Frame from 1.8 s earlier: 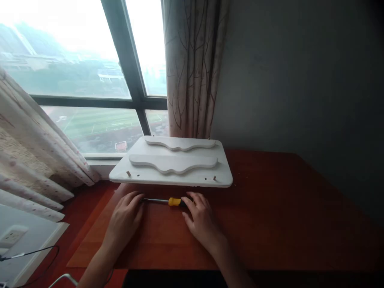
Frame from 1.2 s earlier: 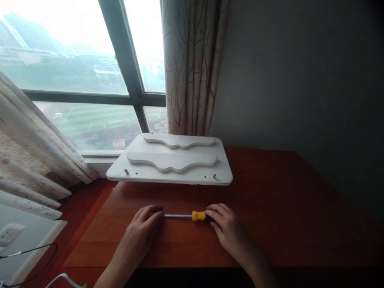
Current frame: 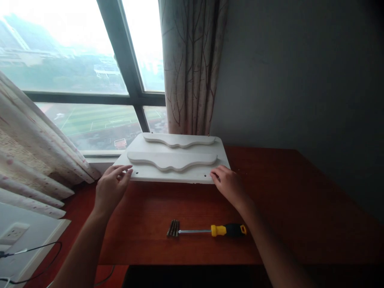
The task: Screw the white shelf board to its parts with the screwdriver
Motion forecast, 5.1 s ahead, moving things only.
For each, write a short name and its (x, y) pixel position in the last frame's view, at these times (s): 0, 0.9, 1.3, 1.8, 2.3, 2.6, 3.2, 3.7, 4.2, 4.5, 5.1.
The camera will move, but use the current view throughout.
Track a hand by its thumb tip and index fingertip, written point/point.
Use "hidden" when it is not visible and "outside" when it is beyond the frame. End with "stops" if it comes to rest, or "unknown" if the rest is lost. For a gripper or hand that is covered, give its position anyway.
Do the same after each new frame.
white shelf board with casters: (173, 159) (190, 171) (195, 175) stops
white scalloped trim piece: (179, 140) (179, 140) (179, 140) (179, 140) (179, 140) (179, 140) (199, 156) (199, 151) (198, 146) stops
left hand: (130, 170)/(131, 167) (139, 194)/(141, 188) (144, 204)/(146, 197) (145, 208)/(147, 201) (145, 206)/(148, 199) (141, 193)/(142, 184) (166, 156)/(166, 148) (165, 156)/(167, 148) (165, 146)/(165, 144) (167, 144)/(166, 142) (169, 146)/(166, 144)
right hand: (212, 172)/(210, 175) (240, 198)/(238, 202) (249, 204)/(248, 206) (253, 209)/(252, 210) (253, 207)/(251, 209) (260, 196)/(256, 185) (233, 159)/(233, 152) (235, 155)/(233, 150) (235, 149)/(232, 147) (235, 145)/(233, 142) (234, 148)/(231, 145)

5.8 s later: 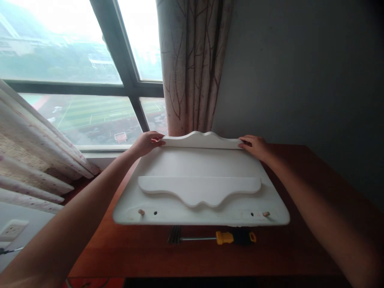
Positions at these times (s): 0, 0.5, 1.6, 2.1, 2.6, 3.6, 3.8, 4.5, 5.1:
white scalloped trim piece: (200, 189) (200, 189) (201, 188) (201, 181) (200, 171) (204, 190) (204, 191) (205, 194) (206, 205)
left hand: (167, 143)/(165, 140) (167, 143)/(166, 141) (152, 191)/(150, 188) (153, 189)/(155, 181) (153, 177)/(154, 170) (151, 192)/(154, 185) (149, 194)/(153, 187) (146, 199)/(150, 191) (140, 218)/(143, 204)
right hand: (240, 145)/(236, 141) (239, 145)/(235, 141) (254, 192)/(248, 180) (254, 186)/(248, 176) (252, 177)/(245, 171) (266, 197)/(257, 192) (264, 197)/(255, 193) (267, 201)/(258, 194) (276, 217)/(268, 209)

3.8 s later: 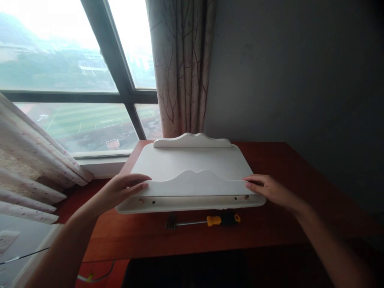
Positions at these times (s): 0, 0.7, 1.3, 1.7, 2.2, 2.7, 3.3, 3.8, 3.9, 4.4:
white scalloped trim piece: (196, 185) (197, 187) (198, 196) (198, 195) (197, 194) (196, 194) (196, 200) stops
left hand: (148, 186)/(151, 182) (145, 190)/(148, 185) (141, 205)/(142, 194) (142, 205)/(143, 194) (143, 203)/(144, 195) (143, 204)/(143, 195) (141, 166)/(138, 161) (162, 142)/(160, 138) stops
right hand: (243, 183)/(239, 182) (245, 186)/(241, 183) (252, 198)/(248, 193) (251, 197)/(246, 192) (251, 197)/(244, 192) (252, 198)/(244, 191) (247, 170)/(249, 163) (226, 142)/(223, 140) stops

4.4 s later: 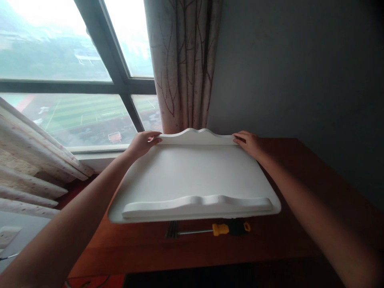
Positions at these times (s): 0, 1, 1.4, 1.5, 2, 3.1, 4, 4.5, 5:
white shelf board with casters: (196, 173) (197, 172) (209, 159) (212, 156) (198, 167) (196, 166) (193, 165) (185, 141) (189, 127)
white scalloped trim piece: (197, 138) (200, 123) stops
left hand: (163, 140)/(162, 136) (138, 165)/(141, 169) unknown
right hand: (234, 139)/(230, 136) (255, 166)/(251, 168) unknown

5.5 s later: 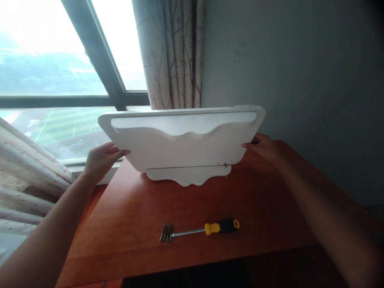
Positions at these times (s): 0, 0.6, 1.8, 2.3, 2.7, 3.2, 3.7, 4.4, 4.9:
white shelf board with casters: (185, 147) (186, 148) (187, 155) (188, 158) (189, 164) (189, 168) stops
white scalloped trim piece: (190, 174) (190, 174) (190, 174) (190, 191) (188, 187) (191, 187) (193, 185) (190, 188) (193, 180)
left hand: (131, 151)/(126, 143) (135, 147)/(134, 147) (146, 151)/(142, 158) (147, 153)/(140, 161) (145, 159)/(140, 167) (145, 164)/(139, 173) (143, 190)/(148, 182) (142, 203)/(140, 190) (149, 187)/(148, 183)
right hand: (241, 145)/(242, 139) (239, 144)/(237, 142) (233, 144)/(235, 147) (236, 209)/(227, 201) (239, 192)/(229, 186) (237, 182)/(229, 178) (238, 178)/(233, 173) (243, 182)/(240, 176) (240, 168)/(237, 168)

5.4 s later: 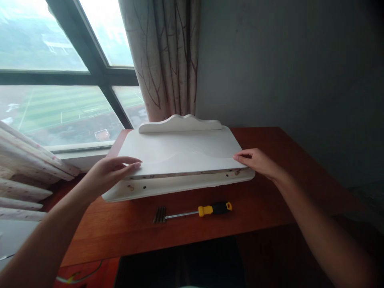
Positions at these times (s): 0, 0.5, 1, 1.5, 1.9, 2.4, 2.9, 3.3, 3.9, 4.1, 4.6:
white scalloped trim piece: (186, 164) (185, 165) (186, 166) (188, 175) (188, 175) (189, 176) (189, 175) (189, 175) stops
left hand: (141, 167)/(140, 166) (137, 169)/(136, 165) (134, 173)/(134, 165) (132, 187)/(132, 177) (130, 190)/(130, 180) (131, 191)/(131, 181) (133, 191)/(132, 180) (132, 189)/(131, 180) (125, 182)/(128, 176) (119, 157)/(117, 151) (130, 154)/(134, 157)
right hand: (233, 157)/(232, 160) (232, 158)/(231, 160) (236, 160)/(235, 160) (242, 172)/(238, 168) (242, 173)/(237, 169) (242, 173)/(236, 168) (241, 174)/(235, 169) (242, 173)/(237, 168) (242, 174)/(237, 166) (245, 154)/(242, 149) (232, 146)/(230, 148)

